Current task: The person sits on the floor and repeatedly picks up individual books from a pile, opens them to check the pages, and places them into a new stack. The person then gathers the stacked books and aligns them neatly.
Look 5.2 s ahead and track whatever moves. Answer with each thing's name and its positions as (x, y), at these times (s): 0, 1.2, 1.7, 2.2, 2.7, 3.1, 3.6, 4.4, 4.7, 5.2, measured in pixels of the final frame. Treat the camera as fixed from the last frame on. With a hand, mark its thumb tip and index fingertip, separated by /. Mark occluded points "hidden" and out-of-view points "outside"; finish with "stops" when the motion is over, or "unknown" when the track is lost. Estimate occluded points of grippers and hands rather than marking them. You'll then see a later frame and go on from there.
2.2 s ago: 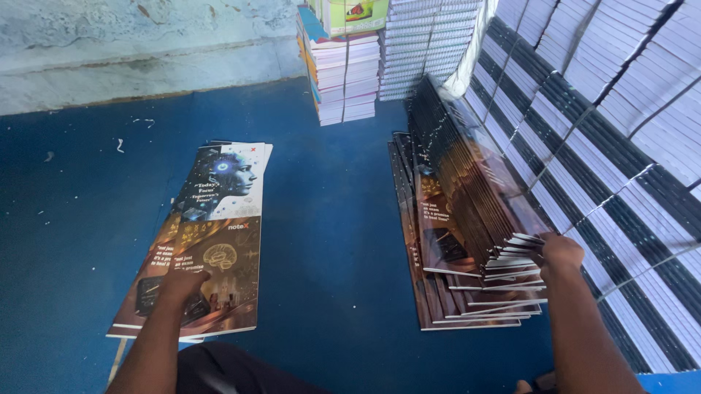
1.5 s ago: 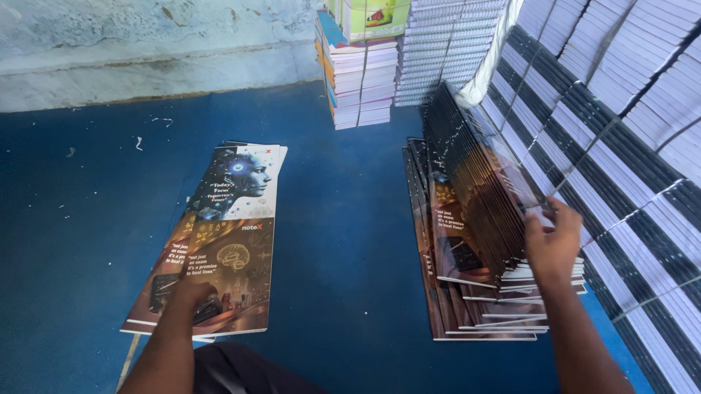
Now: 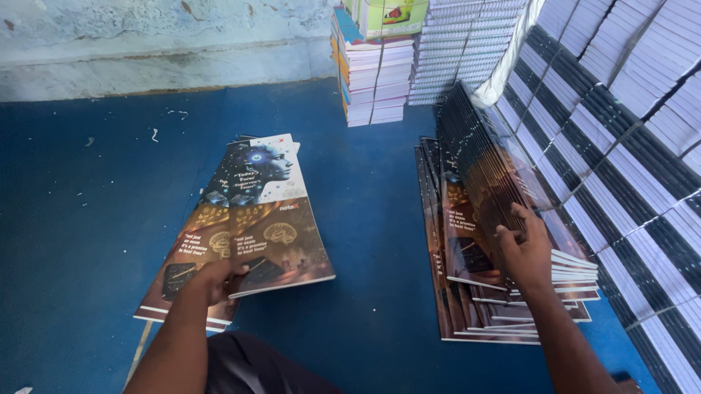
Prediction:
brown illustrated long notebook: (271, 204) (286, 188) (304, 195) (318, 199) (326, 203) (334, 206) (349, 207) (398, 199) (411, 178) (480, 137)
left hand: (243, 269)/(244, 272) (281, 234)/(288, 235) (309, 246)/(314, 248) (328, 251)/(331, 249) (343, 255)/(346, 251) (350, 260)/(355, 260) (349, 260)/(353, 261) (333, 246)/(310, 239) stops
right hand: (502, 228)/(514, 205) (492, 231)/(507, 208) (478, 233)/(495, 208) (448, 232)/(459, 223) (424, 239)/(425, 240) (424, 243)/(420, 247) (426, 257)/(422, 259) (474, 249)/(467, 251) (493, 243)/(487, 238) (548, 222)/(540, 216)

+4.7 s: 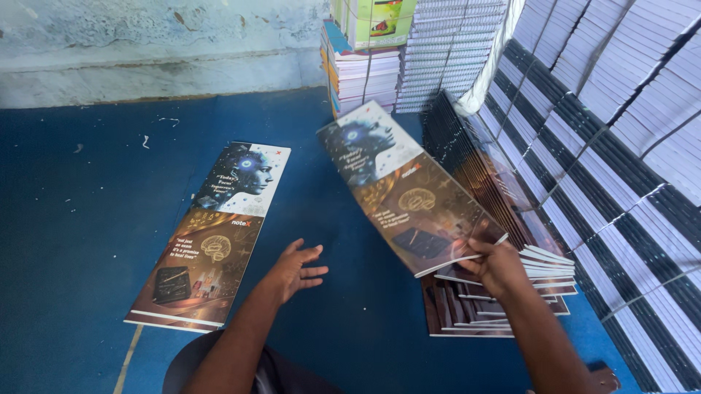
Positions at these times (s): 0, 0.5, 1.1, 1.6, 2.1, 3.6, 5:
brown illustrated long notebook: (396, 181) (460, 141) (499, 164) (511, 192) (507, 192) (502, 183) (502, 183)
left hand: (321, 248)/(299, 242) (320, 247)/(297, 243) (319, 249)/(298, 245) (318, 248)/(299, 245) (319, 249)/(301, 246) (311, 248)/(296, 244) (210, 293)/(173, 277)
right hand: (475, 241)/(470, 237) (526, 221)/(519, 215) (558, 230)/(554, 224) (583, 242)/(573, 238) (572, 259)/(569, 254) (490, 229)/(507, 202) (435, 263)/(439, 233)

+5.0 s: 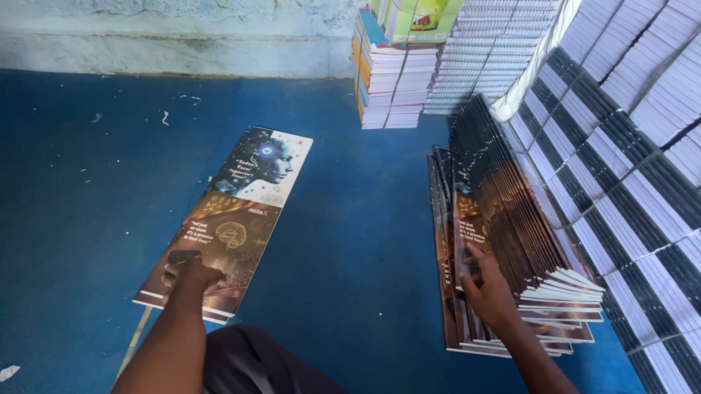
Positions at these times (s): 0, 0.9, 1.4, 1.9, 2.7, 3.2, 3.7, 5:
brown illustrated long notebook: (241, 205) (256, 203) (285, 194) (303, 190) (336, 206) (350, 219) (358, 214) (513, 158)
left hand: (224, 279)/(189, 259) (227, 283)/(195, 258) (261, 251)/(258, 255) (298, 230)/(298, 232) (359, 262)/(357, 261) (376, 283)/(373, 282) (343, 256)/(351, 261) (350, 250)/(344, 254)
right hand: (463, 276)/(469, 245) (461, 275)/(468, 242) (463, 275)/(470, 241) (462, 273)/(470, 243) (431, 268)/(431, 263) (427, 276)/(421, 280) (432, 280)/(427, 276) (560, 250)/(557, 246)

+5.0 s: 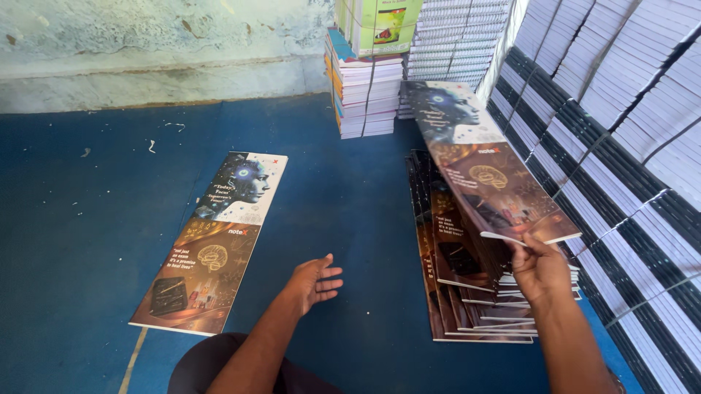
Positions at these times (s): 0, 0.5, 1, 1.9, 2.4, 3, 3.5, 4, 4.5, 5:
brown illustrated long notebook: (475, 153) (498, 170) (504, 180) (509, 191) stops
brown illustrated long notebook: (223, 224) (223, 224) (223, 224) (223, 224) (223, 224) (223, 224) (223, 224) (223, 224) (207, 225) (209, 221)
left hand: (331, 255)/(328, 261) (331, 257)/(328, 263) (330, 258)/(326, 263) (330, 258)/(327, 264) (331, 259)/(328, 263) (331, 258)/(329, 264) (299, 243)/(297, 248) (219, 270)/(209, 257) (199, 298)/(176, 284) (208, 306)/(152, 285)
right hand: (529, 235)/(526, 232) (546, 239)/(543, 233) (559, 235)/(549, 230) (574, 246)/(571, 253) (571, 244)/(576, 257) (505, 235)/(525, 215) (452, 256)/(472, 224) (448, 258)/(467, 228) (441, 265)/(459, 236) (441, 265)/(458, 237)

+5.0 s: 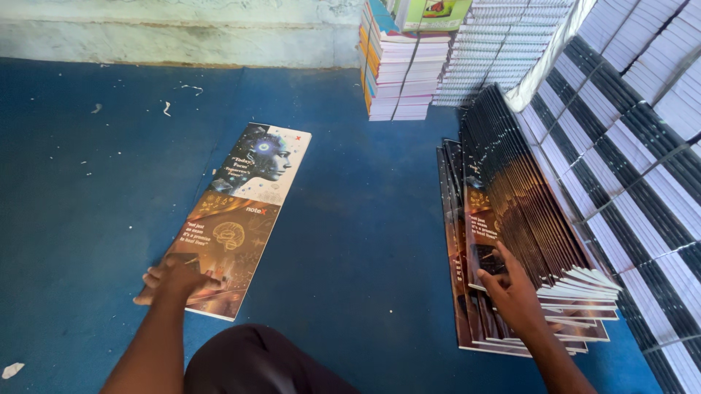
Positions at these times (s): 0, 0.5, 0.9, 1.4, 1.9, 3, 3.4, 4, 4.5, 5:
brown illustrated long notebook: (241, 204) (253, 206) (269, 197) (302, 183) (335, 194) (398, 221) (421, 207) (510, 160) (553, 176) (565, 190)
left hand: (222, 285)/(165, 257) (211, 285)/(167, 266) (234, 260)/(231, 265) (292, 220)/(299, 219) (350, 243)/(358, 243) (401, 289)/(405, 284) (401, 265)/(409, 277) (402, 265)/(403, 277) (404, 269)/(403, 278) (406, 273)/(400, 279)
right hand: (482, 273)/(502, 244) (482, 274)/(504, 243) (484, 271)/(506, 239) (483, 274)/(500, 240) (461, 287)/(477, 255) (456, 290)/(447, 290) (476, 280)/(466, 278) (546, 257)/(535, 257) (590, 257)/(589, 256) (605, 249)/(595, 246)

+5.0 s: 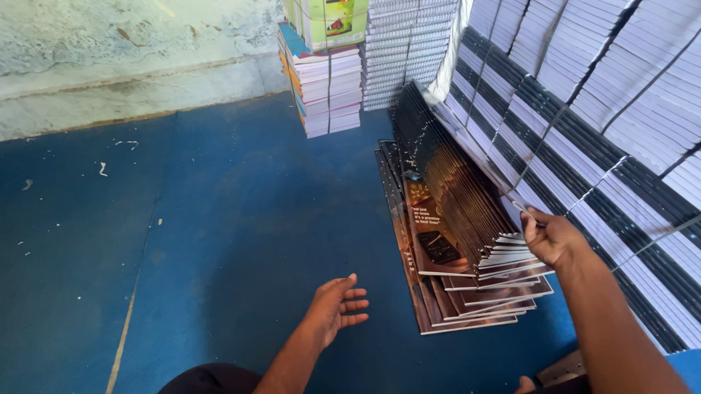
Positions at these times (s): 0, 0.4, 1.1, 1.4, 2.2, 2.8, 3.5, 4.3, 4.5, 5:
bunch of brown long notebooks: hidden hidden (465, 168) (465, 168) (466, 164) (468, 154) (466, 158) (433, 173) (413, 167) (291, 184)
left hand: (353, 274)/(354, 281) (353, 276)/(355, 283) (354, 279)/(356, 287) (355, 279)/(356, 287) (355, 279)/(357, 288) (355, 277)/(358, 287) (362, 275)/(362, 283) (434, 182)/(429, 188) (411, 179)/(407, 181) (327, 192)/(314, 195)
right hand: (534, 210)/(526, 210) (533, 209)/(530, 214) (511, 204)/(533, 195) (479, 223)/(510, 195) (488, 224)/(515, 179) (499, 204)/(501, 181) (492, 216)/(494, 200) (458, 248)/(455, 226) (435, 255)/(439, 226) (356, 267)/(355, 241)

